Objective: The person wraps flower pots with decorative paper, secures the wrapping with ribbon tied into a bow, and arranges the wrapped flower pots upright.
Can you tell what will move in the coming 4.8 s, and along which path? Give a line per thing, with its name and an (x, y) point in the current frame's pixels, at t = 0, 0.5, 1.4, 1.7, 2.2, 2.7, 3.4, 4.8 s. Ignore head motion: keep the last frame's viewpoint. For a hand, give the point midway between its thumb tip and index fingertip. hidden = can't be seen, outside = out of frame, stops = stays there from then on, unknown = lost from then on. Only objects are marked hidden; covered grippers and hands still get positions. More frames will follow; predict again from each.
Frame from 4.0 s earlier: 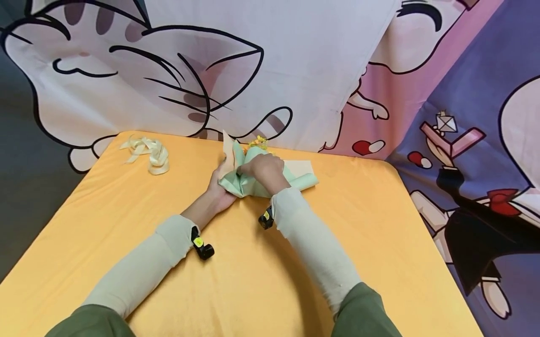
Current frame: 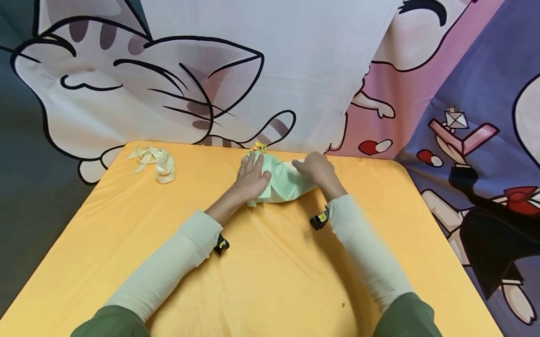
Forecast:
flower pot in mint green wrapping paper: (275, 180) (279, 179) (278, 178) (278, 176) (269, 174) (272, 176) (267, 176) (264, 174)
left hand: (264, 161) (266, 162) (266, 162) (266, 161) (266, 158) (268, 163) (269, 170) (266, 145)
right hand: (296, 165) (307, 174) (289, 177) (290, 175) (277, 174) (283, 164) (268, 164) (268, 158)

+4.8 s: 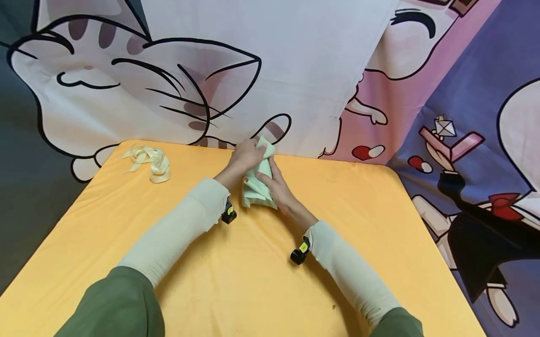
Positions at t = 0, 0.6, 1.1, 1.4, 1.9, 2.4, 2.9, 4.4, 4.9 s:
flower pot in mint green wrapping paper: (259, 176) (257, 176) (257, 176) (256, 176) (256, 176) (257, 177) (256, 181) (254, 194) (254, 195)
left hand: (262, 147) (246, 151) (255, 166) (255, 171) (253, 168) (251, 182) (249, 186) (142, 167) (104, 113)
right hand: (263, 160) (266, 165) (266, 167) (259, 168) (247, 188) (251, 186) (259, 187) (252, 205) (252, 204)

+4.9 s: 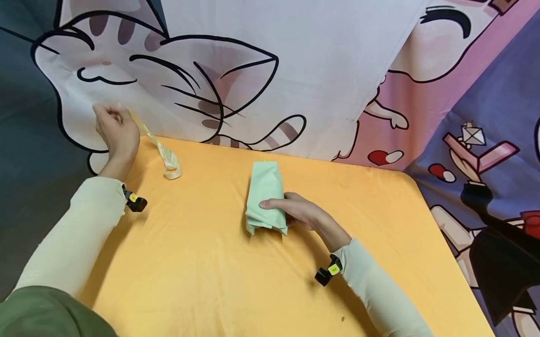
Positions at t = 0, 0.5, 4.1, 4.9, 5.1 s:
cream satin ribbon: (165, 155) (171, 162) hidden (270, 159) (271, 160)
left hand: (120, 110) (195, 114) (259, 199) stops

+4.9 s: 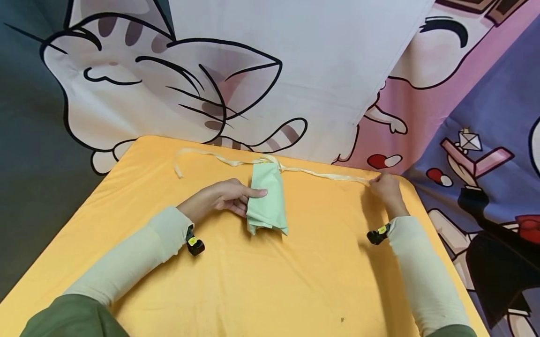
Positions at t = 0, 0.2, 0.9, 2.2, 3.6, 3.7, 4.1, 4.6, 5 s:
cream satin ribbon: (272, 161) (273, 161) (277, 162) (293, 159) (304, 179) (303, 181) (297, 177) (306, 178) (325, 174)

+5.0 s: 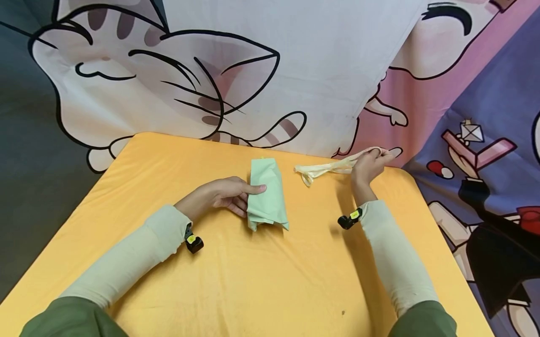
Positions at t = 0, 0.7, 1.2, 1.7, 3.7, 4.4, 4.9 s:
cream satin ribbon: (325, 168) (314, 173) (314, 169) (296, 166) (287, 168) (288, 168) (293, 166)
right hand: (378, 149) (315, 161) (317, 139) (257, 128) (263, 199) (323, 170) (381, 187)

